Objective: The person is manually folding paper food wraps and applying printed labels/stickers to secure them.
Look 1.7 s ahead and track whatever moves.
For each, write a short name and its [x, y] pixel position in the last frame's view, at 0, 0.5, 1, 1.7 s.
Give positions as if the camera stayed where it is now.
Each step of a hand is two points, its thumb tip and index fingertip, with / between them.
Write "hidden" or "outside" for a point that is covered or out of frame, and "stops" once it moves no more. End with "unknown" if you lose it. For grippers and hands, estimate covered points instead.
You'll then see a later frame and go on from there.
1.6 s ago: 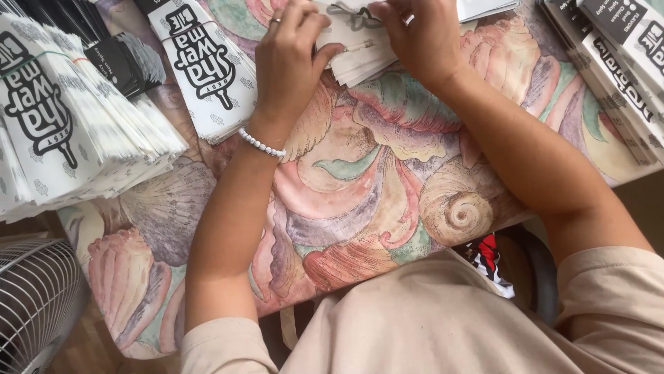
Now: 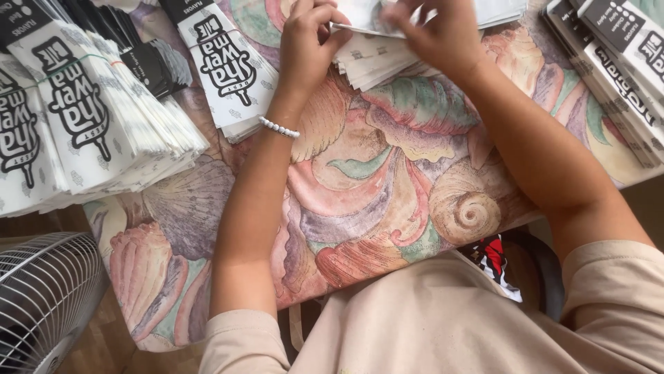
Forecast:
printed shawarma paper wrapper: [379, 15] hidden hidden [371, 108]

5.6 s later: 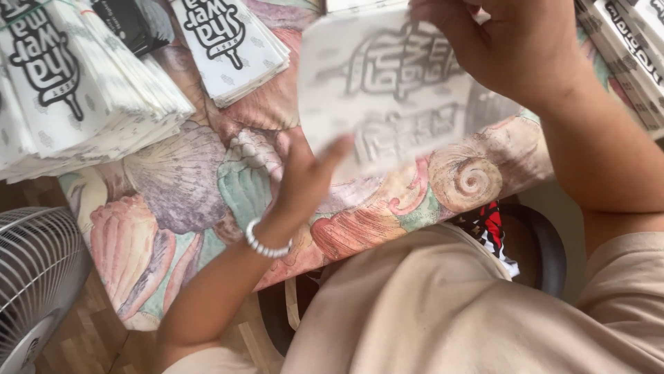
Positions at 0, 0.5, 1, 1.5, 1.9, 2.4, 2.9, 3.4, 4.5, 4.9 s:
printed shawarma paper wrapper: [399, 93] [417, 159] [415, 157] [415, 159] [412, 157] [408, 157] [428, 155] stops
left hand: [351, 138]/[341, 153] [345, 110]/[349, 98] [338, 103]/[340, 103] [341, 102]/[343, 106] [341, 99]/[332, 117] [313, 104]/[303, 117] [349, 121]/[363, 105] [348, 127]/[362, 105] [359, 131]/[390, 100] [354, 131]/[389, 99]

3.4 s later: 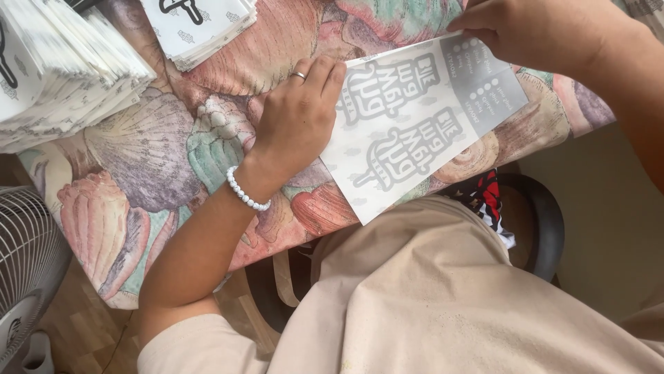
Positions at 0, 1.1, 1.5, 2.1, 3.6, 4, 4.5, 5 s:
printed shawarma paper wrapper: [415, 119] [410, 121] [416, 119] [406, 121] [405, 119] [408, 120] [431, 114] outside
left hand: [326, 89]/[340, 63] [340, 94]/[372, 56] [334, 94]/[371, 55] [350, 93]/[368, 53] [331, 89]/[353, 58] [353, 85]/[362, 57] [413, 72]/[412, 60] [374, 34]/[378, 23]
right hand: [482, 24]/[449, 27] [474, 48]/[426, 41] [530, 29]/[519, 36] [459, 60]/[443, 43] [475, 50]/[455, 42] [425, 55]/[421, 59] [532, 17]/outside [499, 5]/outside

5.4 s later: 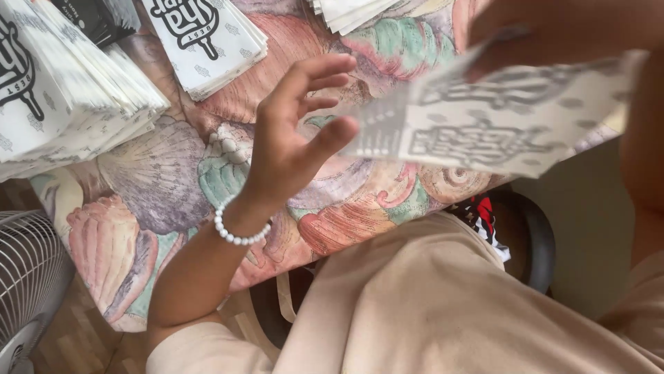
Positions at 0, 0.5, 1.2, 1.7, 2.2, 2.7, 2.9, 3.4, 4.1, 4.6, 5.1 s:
printed shawarma paper wrapper: [482, 114] [424, 112] [440, 110] [430, 109] [423, 110] [429, 114] [428, 114] [430, 110] [432, 123] [431, 120] [436, 115]
left hand: [353, 126]/[346, 65] [329, 96]/[334, 87] [346, 153]/[354, 150] [350, 151]/[350, 149] [344, 148]/[349, 145] [335, 150]/[350, 146] [335, 151]/[350, 147] [334, 153]/[348, 151] [337, 160]/[381, 146] [327, 157]/[372, 143] [328, 159]/[377, 150]

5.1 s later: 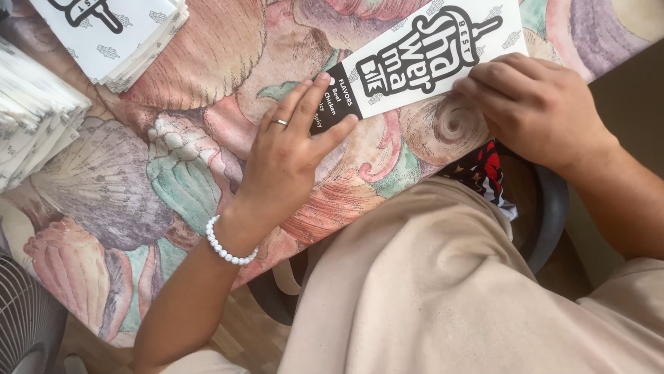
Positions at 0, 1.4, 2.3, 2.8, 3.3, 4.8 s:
printed shawarma paper wrapper: [415, 64] [418, 67] [557, 3] outside outside outside
left hand: [296, 138]/[352, 118] [328, 111]/[343, 92] [347, 53]/[341, 48] outside outside outside

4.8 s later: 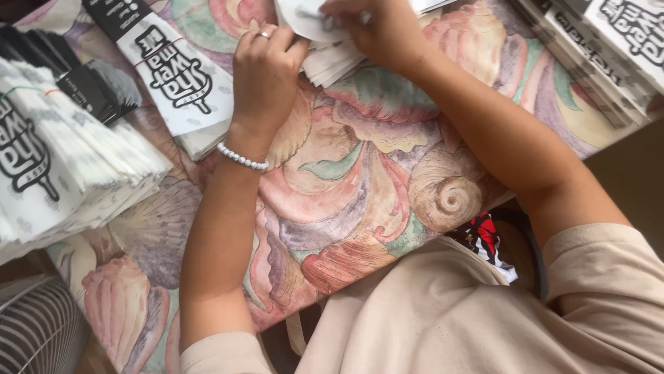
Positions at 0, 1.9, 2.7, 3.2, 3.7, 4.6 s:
printed shawarma paper wrapper: [337, 15] outside outside outside [351, 40] [353, 57]
left hand: [305, 44]/[302, 47] [307, 17]/outside [304, 4]/[282, 18] outside [304, 133]/[289, 95] [286, 78]/[270, 56]
right hand: [338, 25]/[318, 21] [321, 2]/outside unknown

